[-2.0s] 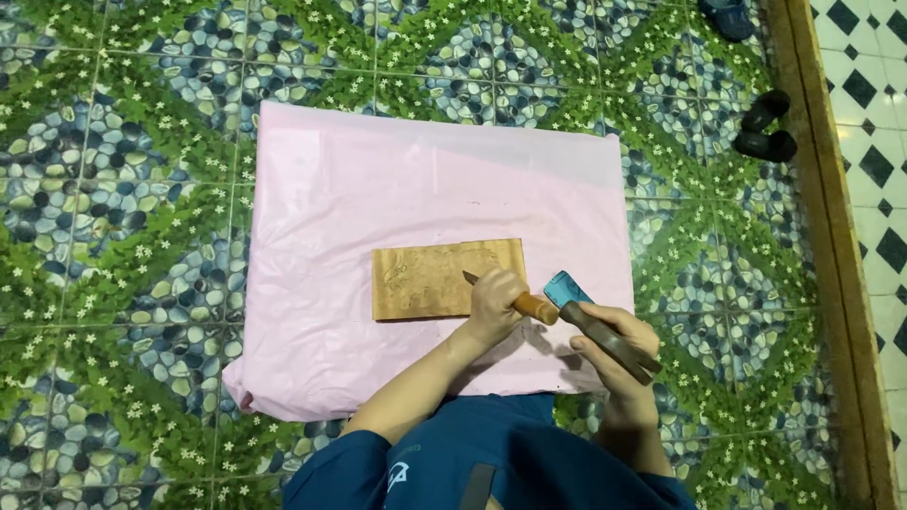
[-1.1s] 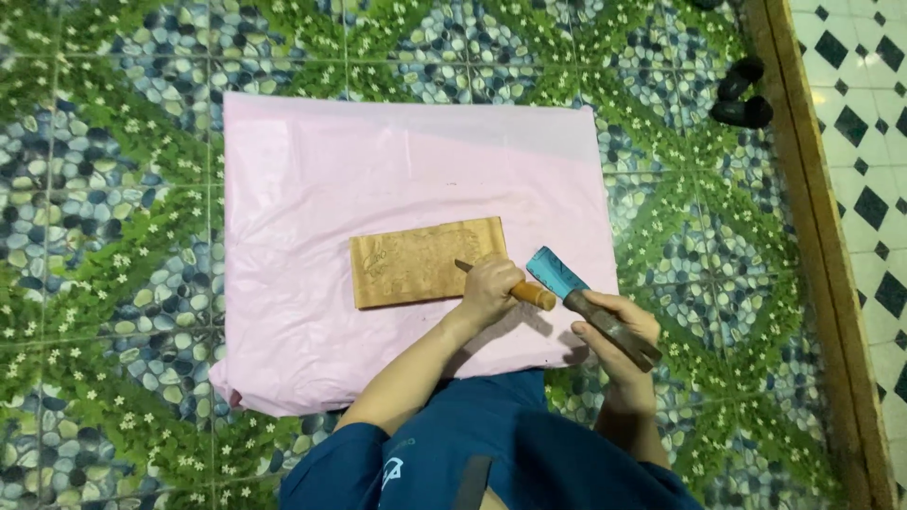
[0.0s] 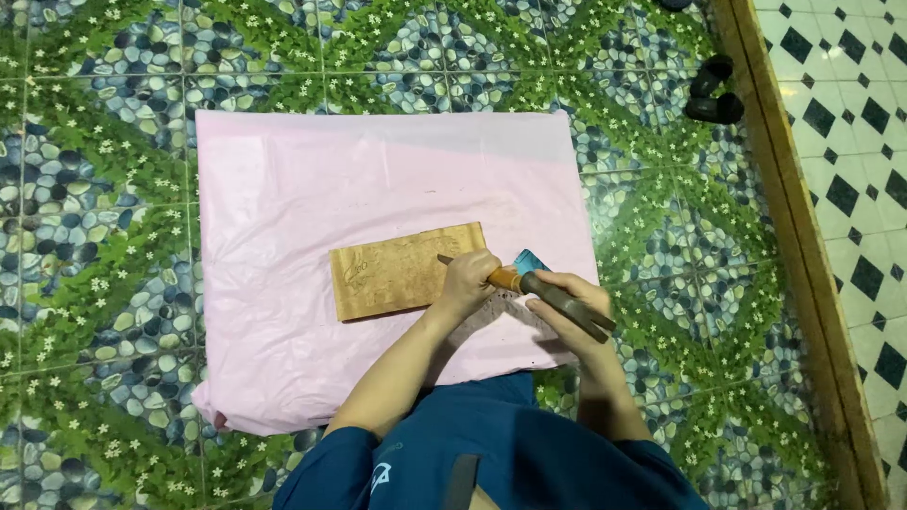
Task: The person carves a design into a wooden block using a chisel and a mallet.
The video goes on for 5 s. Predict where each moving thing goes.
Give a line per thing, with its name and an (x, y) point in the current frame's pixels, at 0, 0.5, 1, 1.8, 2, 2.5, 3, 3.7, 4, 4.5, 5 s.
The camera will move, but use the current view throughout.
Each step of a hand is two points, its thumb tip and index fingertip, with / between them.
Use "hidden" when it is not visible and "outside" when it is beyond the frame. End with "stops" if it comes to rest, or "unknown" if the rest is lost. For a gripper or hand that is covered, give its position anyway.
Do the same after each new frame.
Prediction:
wooden-handled chisel: (486, 272) (486, 282) (489, 284) (488, 282) (489, 282) (487, 281) (496, 281) (495, 281) (492, 290) (485, 295) (447, 290)
metal claw hammer: (568, 306) (569, 316) (578, 322) (576, 326) (577, 327) (566, 323) (585, 324) (584, 320) (584, 328) (571, 332) (519, 334)
left hand: (507, 271)/(500, 275) (510, 279)/(502, 284) (512, 282)/(503, 285) (510, 281)/(502, 284) (512, 279)/(503, 284) (509, 279)/(502, 283) (520, 279)/(510, 284) (520, 279)/(507, 285) (511, 284)/(503, 293) (513, 289)/(495, 299) (475, 282)/(462, 293)
right hand: (527, 302)/(540, 272) (532, 309)/(542, 284) (535, 321)/(544, 291) (535, 324)/(544, 296) (533, 324)/(542, 297) (526, 324)/(537, 297) (542, 318)/(553, 293) (544, 317)/(557, 287) (534, 329)/(551, 298) (533, 328)/(540, 301) (480, 334)/(481, 305)

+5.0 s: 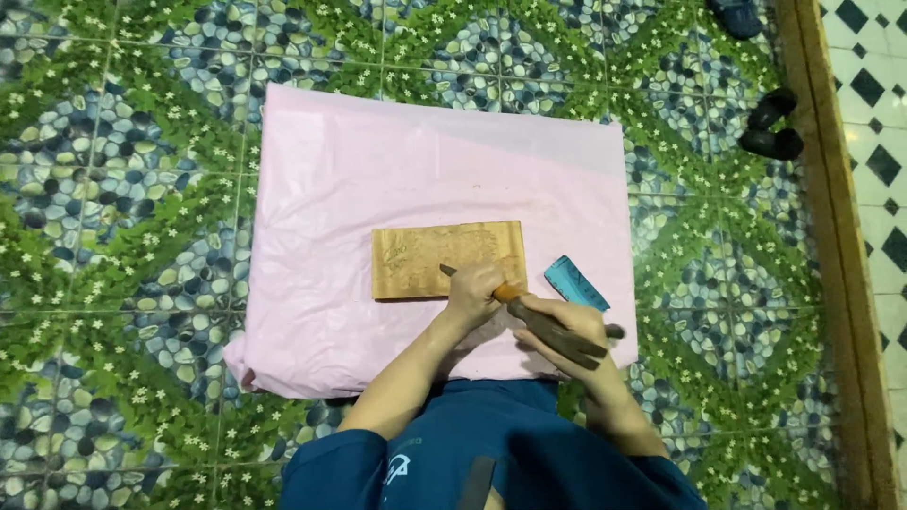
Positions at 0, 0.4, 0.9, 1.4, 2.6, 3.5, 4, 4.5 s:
wooden-handled chisel: (485, 285) (487, 283) (475, 261) (475, 261) (477, 254) (496, 254) (490, 249) (484, 248)
metal claw hammer: (558, 334) (579, 327) (576, 308) (556, 294) (569, 286) (583, 285) (585, 284) (565, 274)
left hand: (514, 280)/(499, 290) (511, 279)/(498, 286) (506, 256)/(488, 268) (505, 255)/(490, 262) (506, 247)/(487, 256) (529, 249)/(508, 259) (520, 242)/(501, 252) (519, 241)/(499, 251)
right hand: (518, 329)/(523, 301) (536, 322)/(546, 293) (532, 305)/(544, 273) (509, 290)/(518, 262) (515, 281)/(529, 252) (538, 276)/(555, 253) (541, 274)/(559, 249) (524, 263)/(543, 239)

